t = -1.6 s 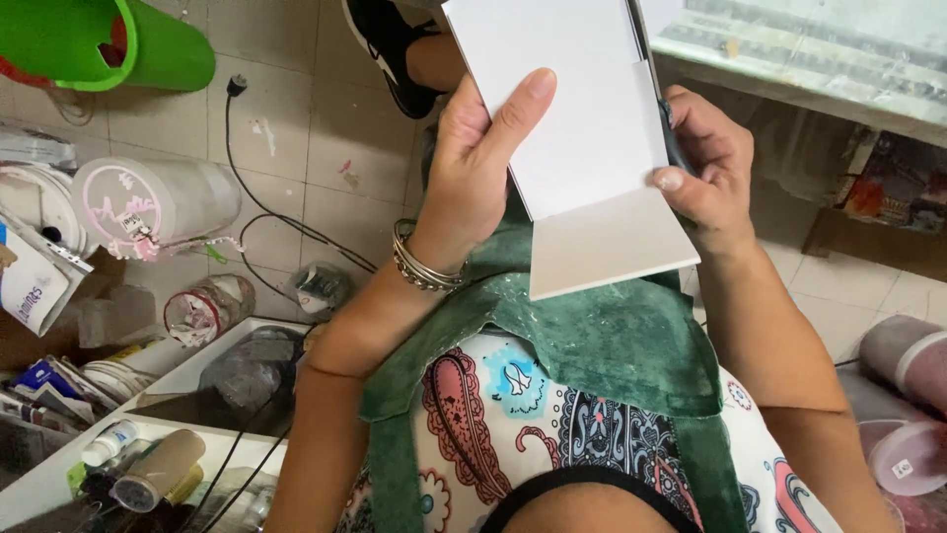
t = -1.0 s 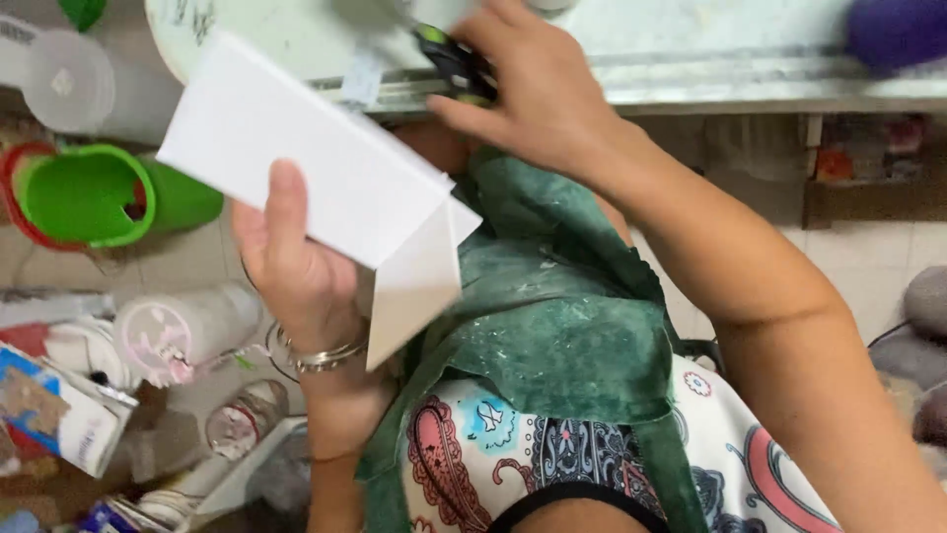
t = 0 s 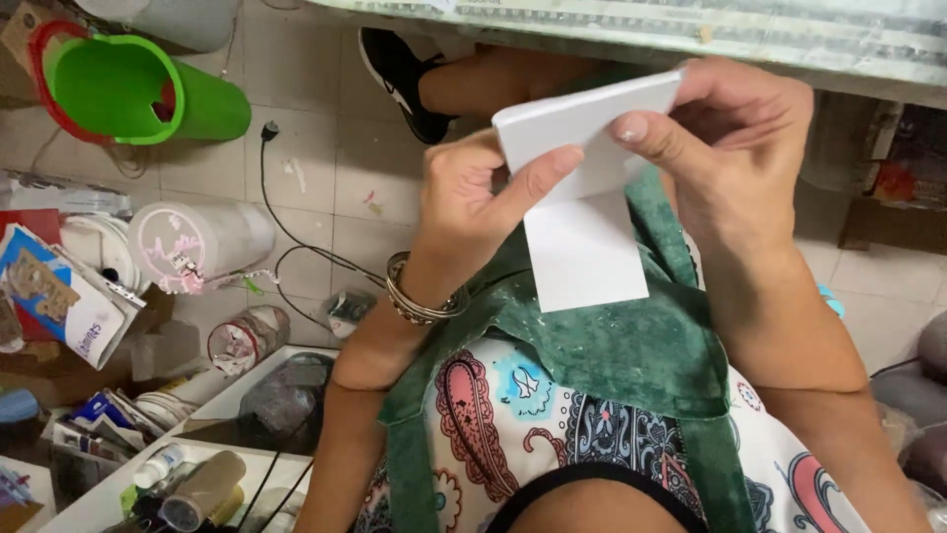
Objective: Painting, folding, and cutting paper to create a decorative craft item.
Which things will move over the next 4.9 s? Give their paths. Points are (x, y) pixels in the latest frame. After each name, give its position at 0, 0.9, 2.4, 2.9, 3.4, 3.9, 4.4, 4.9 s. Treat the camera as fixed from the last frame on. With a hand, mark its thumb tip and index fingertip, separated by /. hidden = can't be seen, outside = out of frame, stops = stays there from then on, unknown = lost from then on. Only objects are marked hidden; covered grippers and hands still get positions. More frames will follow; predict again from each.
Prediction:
blue leaf-patterned folded card printed "Sweet": (584, 163) (602, 180) (620, 181) (588, 173) (616, 166) stops
left hand: (562, 163)/(565, 147) (568, 175)/(563, 150) (584, 189)/(583, 177) (591, 276)/(605, 276) (545, 221)/(546, 187) (583, 217)/(544, 238) (580, 216)/(549, 235) (584, 223)/(552, 241)
right hand: (623, 133)/(646, 110) (645, 143)/(658, 120) (635, 195)/(644, 171) (672, 216)/(644, 198) (639, 225)/(661, 210) (621, 205)/(638, 187) (656, 191)/(641, 193) (624, 210)/(625, 184)

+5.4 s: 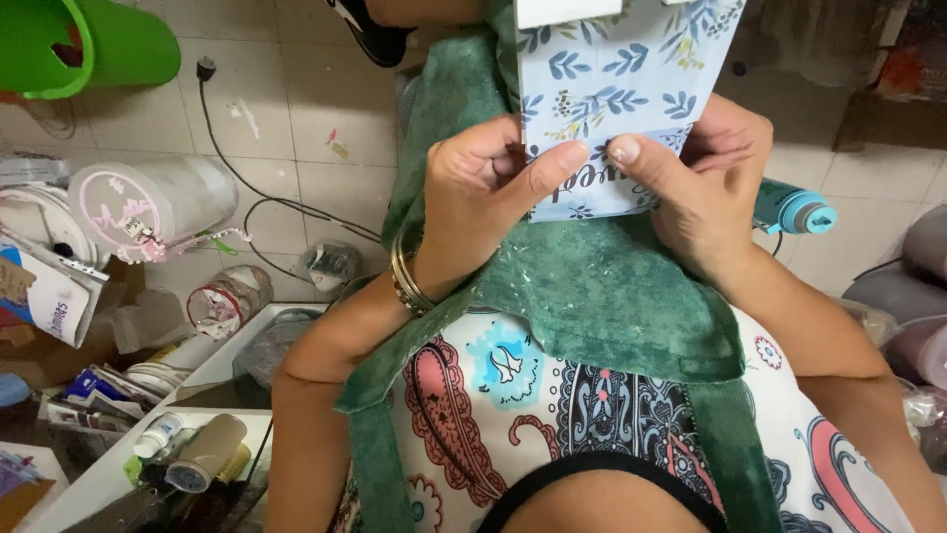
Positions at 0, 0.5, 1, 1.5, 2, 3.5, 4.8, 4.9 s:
blue leaf-patterned folded card printed "Sweet": (614, 104) (619, 106) (598, 109) (574, 133) (607, 127) (615, 124) (613, 80) (624, 73)
left hand: (571, 165)/(559, 166) (576, 168)/(543, 189) (558, 180)/(546, 174) (544, 149)/(518, 174) (596, 160)/(529, 193) (586, 161)/(582, 152) (571, 145)/(571, 131) (574, 159)/(576, 122)
right hand: (622, 150)/(629, 132) (626, 146)/(635, 133) (646, 114)/(634, 91) (623, 134)/(631, 158) (619, 148)/(635, 140) (660, 107)/(666, 71) (626, 168)/(630, 139) (633, 163)/(641, 142)

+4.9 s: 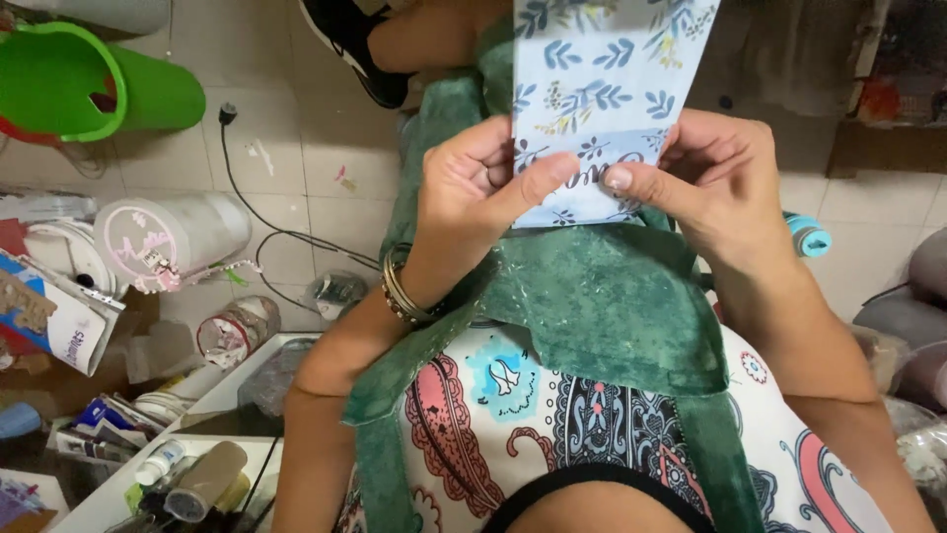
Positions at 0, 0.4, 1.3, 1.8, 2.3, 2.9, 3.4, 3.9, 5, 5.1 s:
blue leaf-patterned folded card printed "Sweet": (604, 101) (602, 88) (585, 61) (592, 72) (587, 79) (609, 70) (635, 99) (604, 130) (583, 174) (582, 174)
left hand: (561, 179)/(561, 146) (567, 181)/(562, 159) (565, 183)/(556, 153) (494, 139)/(527, 125) (516, 145)/(520, 152) (498, 152)/(525, 129) (388, 102)/(357, 28) (577, 187)/(562, 168) (556, 188)/(539, 199) (555, 188)/(539, 198)
right hand: (617, 182)/(624, 163) (611, 200)/(628, 166) (626, 177)/(628, 142) (634, 175)/(637, 145) (625, 184)/(628, 153) (653, 178)/(665, 142) (750, 52)/(772, 25) (891, 49)/(890, 56) (594, 181)/(623, 114) (594, 181)/(624, 114)

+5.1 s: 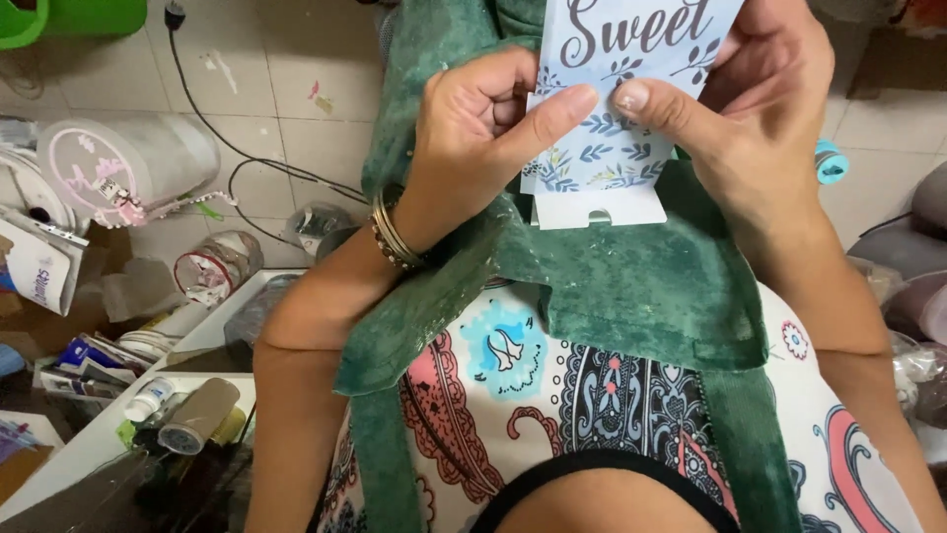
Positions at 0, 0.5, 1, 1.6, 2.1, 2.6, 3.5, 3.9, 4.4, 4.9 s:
blue leaf-patterned folded card printed "Sweet": (618, 89) (601, 85) outside hidden hidden hidden outside stops
left hand: (580, 110)/(558, 124) (558, 93)/(558, 84) outside outside outside (521, 105)/(482, 93) (494, 76)/(475, 105) (490, 67)/(475, 100) (491, 71)/(479, 99) (484, 68)/(473, 100)
right hand: (627, 102)/(677, 6) (743, 35)/outside outside/(774, 58) (750, 15)/(702, 46) (697, 36)/(689, 63) (572, 68)/(613, 84) (588, 78)/(628, 99) (582, 73)/(622, 96) (584, 78)/(620, 101) (587, 68)/(582, 68)

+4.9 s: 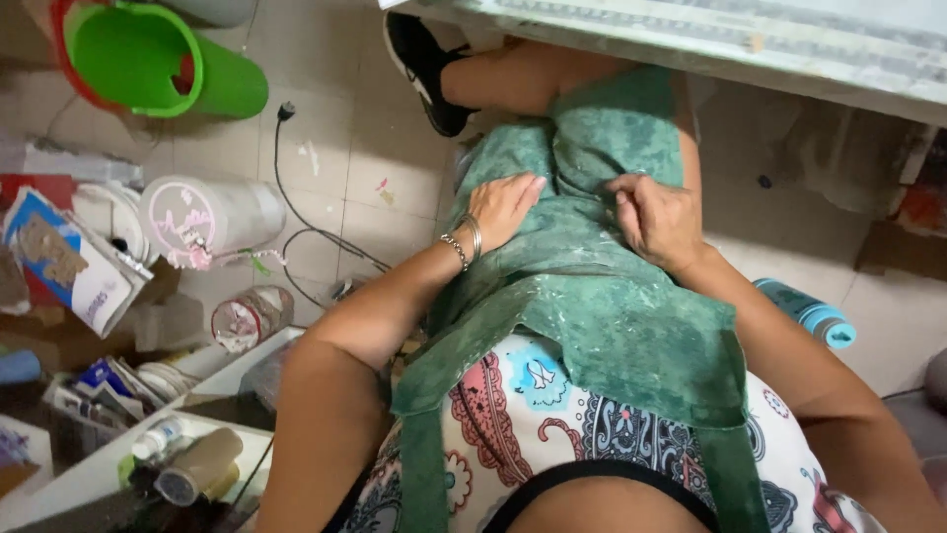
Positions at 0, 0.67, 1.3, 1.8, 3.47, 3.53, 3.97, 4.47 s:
small leaf-print paper offcut: hidden hidden (695, 28) (666, 59) hidden hidden hidden hidden
left hand: (540, 181)/(525, 201) (539, 182)/(525, 192) (542, 183)/(531, 193) (543, 185)/(529, 197) (516, 161)/(514, 150) (510, 154)/(504, 131) (511, 147)/(502, 127) (513, 151)/(505, 134)
right hand: (620, 193)/(616, 193) (622, 35)/outside (736, 24)/(779, 9) (701, 72)/(738, 39) outside (879, 78)/(931, 37) unknown

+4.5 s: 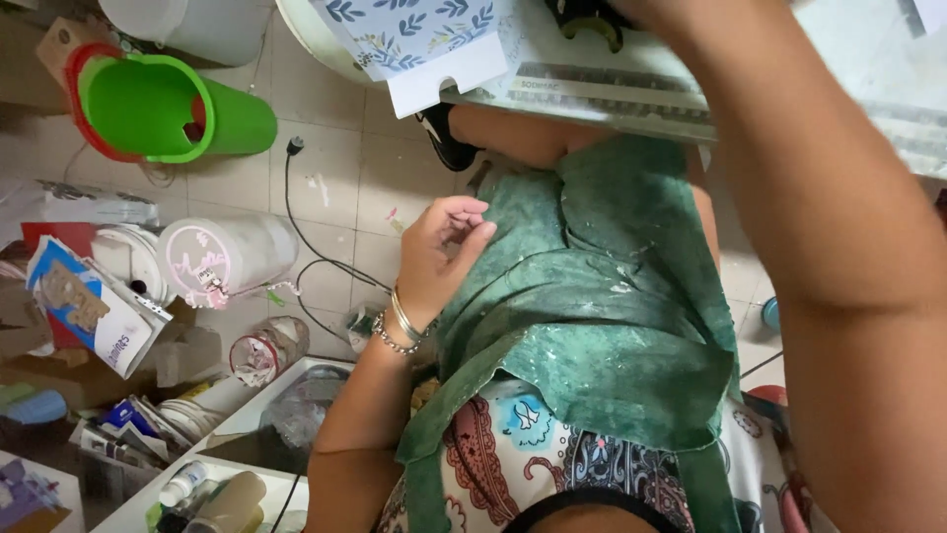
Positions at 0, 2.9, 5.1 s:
blue leaf-patterned folded card printed "Sweet": (414, 33) hidden (527, 85)

